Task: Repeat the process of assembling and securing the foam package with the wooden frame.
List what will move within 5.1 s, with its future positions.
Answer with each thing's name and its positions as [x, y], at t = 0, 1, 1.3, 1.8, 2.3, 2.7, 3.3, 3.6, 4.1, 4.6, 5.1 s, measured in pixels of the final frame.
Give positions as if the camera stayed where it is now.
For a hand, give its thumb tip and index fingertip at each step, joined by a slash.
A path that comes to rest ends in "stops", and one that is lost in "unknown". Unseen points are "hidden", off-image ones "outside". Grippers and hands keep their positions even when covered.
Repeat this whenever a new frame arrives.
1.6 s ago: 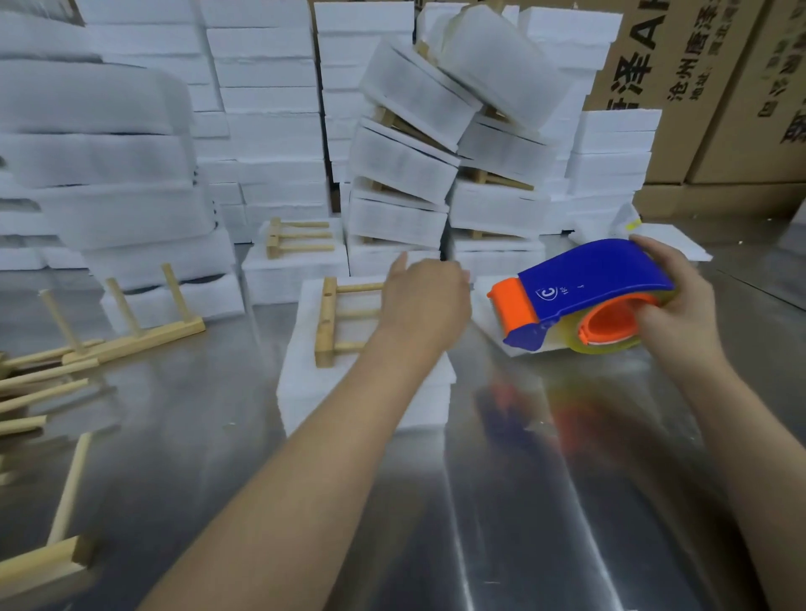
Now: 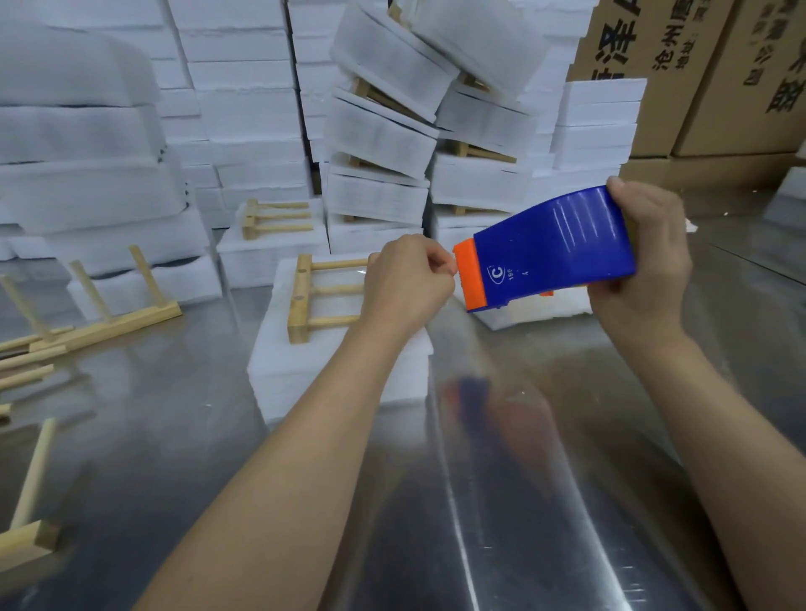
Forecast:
blue and orange tape dispenser: [548, 252] [623, 351] [611, 347] stops
white foam package with wooden frame: [330, 334] [330, 334] [330, 334] [330, 334] [330, 334] [330, 334] [367, 291] [365, 302] [362, 312] [335, 274] [293, 282]
left hand: [438, 267]/[457, 271] [441, 202]/[461, 261] [437, 197]/[463, 255] [432, 189]/[460, 250] [467, 242]/[407, 223] [377, 219]/[375, 179] [289, 286]/[293, 257] [269, 271]/[291, 277] [262, 273]/[320, 289] [273, 296]/[292, 303] [216, 293]/[269, 289]
right hand: [567, 236]/[617, 178] [624, 393]/[612, 382] [594, 201]/[591, 148] [459, 284]/[448, 260] [449, 309]/[443, 293] [426, 329]/[417, 342] [429, 294]/[404, 319] [453, 260]/[391, 280] [421, 301]/[387, 311] [430, 298]/[426, 212] [308, 328]/[257, 278]

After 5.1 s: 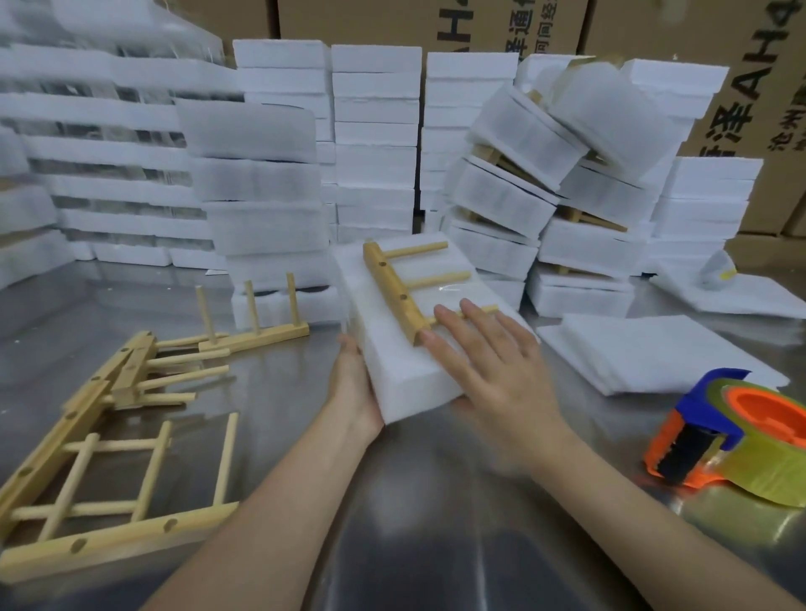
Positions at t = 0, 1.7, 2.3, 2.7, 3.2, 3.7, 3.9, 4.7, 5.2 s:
white foam package with wooden frame: [422, 321] [389, 236] stops
foam tray holding glass cups: [247, 131] [247, 131] [242, 134] [423, 117] [463, 402] [469, 402] [469, 402] [476, 449] [478, 453]
white foam cover sheet: [661, 350] [661, 350] [661, 350] [661, 350] [661, 350] [652, 343] [548, 290] [466, 360] [469, 369]
thin white foam sheet: hidden hidden hidden hidden hidden hidden hidden [535, 316] [619, 313]

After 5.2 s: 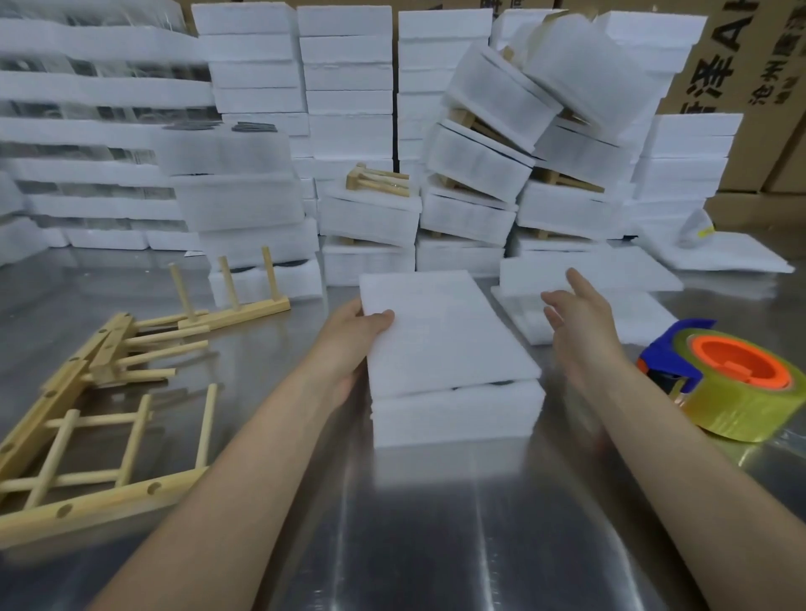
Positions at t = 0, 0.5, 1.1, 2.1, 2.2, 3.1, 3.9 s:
thin white foam sheet: [589, 270] [581, 306] stops
wooden three-peg frame: [120, 479] [120, 479] [120, 479] [114, 476] [140, 463] [326, 261] [422, 319]
left hand: [391, 314]/[401, 305] [403, 311]/[413, 305] [398, 313]/[407, 302] [262, 380]/[264, 369] [282, 366]/[293, 346] [305, 289]/[324, 256] [404, 300]/[421, 290]
right hand: [543, 303]/[562, 274] [488, 333]/[473, 317] [490, 331]/[476, 303] [428, 353]/[415, 312] [428, 352]/[415, 314] [428, 350]/[423, 307] [444, 350]/[459, 350]

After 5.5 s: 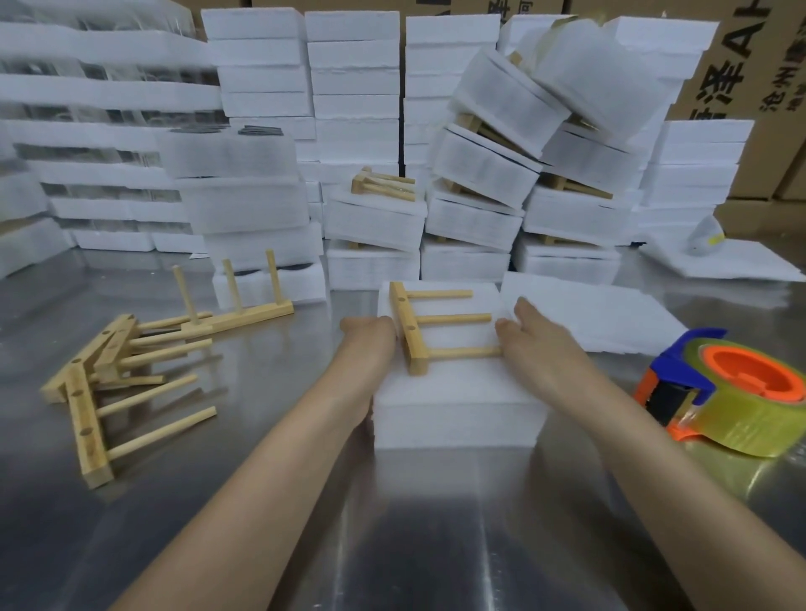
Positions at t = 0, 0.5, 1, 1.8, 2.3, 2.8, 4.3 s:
blue and orange tape dispenser: [724, 392] hidden hidden [559, 248] [563, 276] [593, 271] [615, 290]

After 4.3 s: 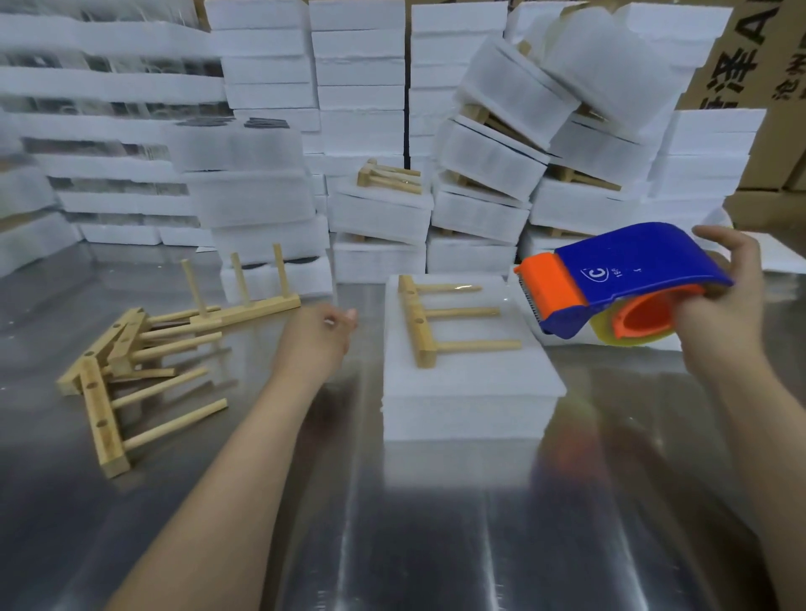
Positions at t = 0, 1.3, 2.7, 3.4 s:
blue and orange tape dispenser: [623, 283] [606, 290] [653, 313] [640, 307]
left hand: [351, 305]/[352, 335] [538, 322]/[499, 270] [553, 303]/[546, 321] [550, 323]/[554, 326]
right hand: [657, 276]/[701, 226] [652, 277]/[679, 222] [732, 335]/[728, 254] [731, 318]/[710, 238]

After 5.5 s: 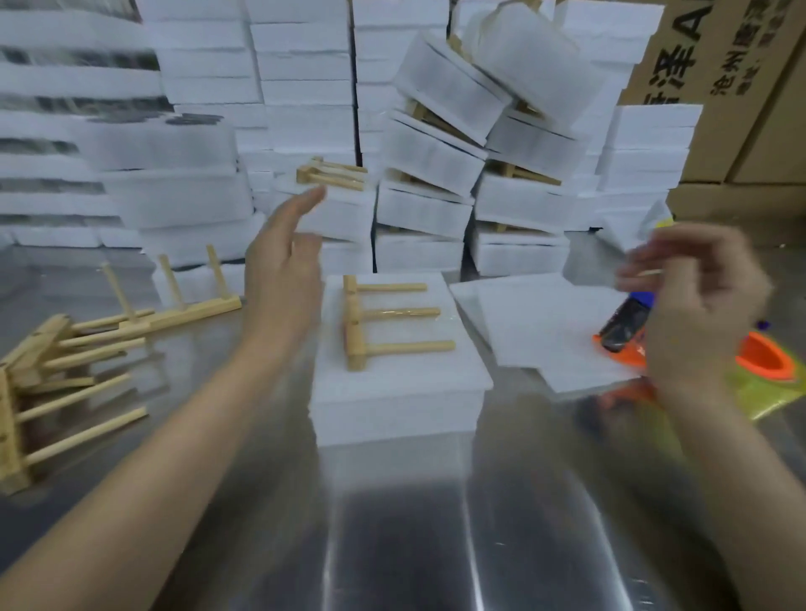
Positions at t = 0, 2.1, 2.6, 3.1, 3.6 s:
foam tray holding glass cups: [397, 418] [410, 418] [415, 430] [420, 422] [418, 399]
white foam cover sheet: [397, 334] [379, 316] [383, 325] [382, 322] [369, 302]
wooden three-peg frame: [382, 316] [356, 302] [359, 309] [365, 308] [346, 286]

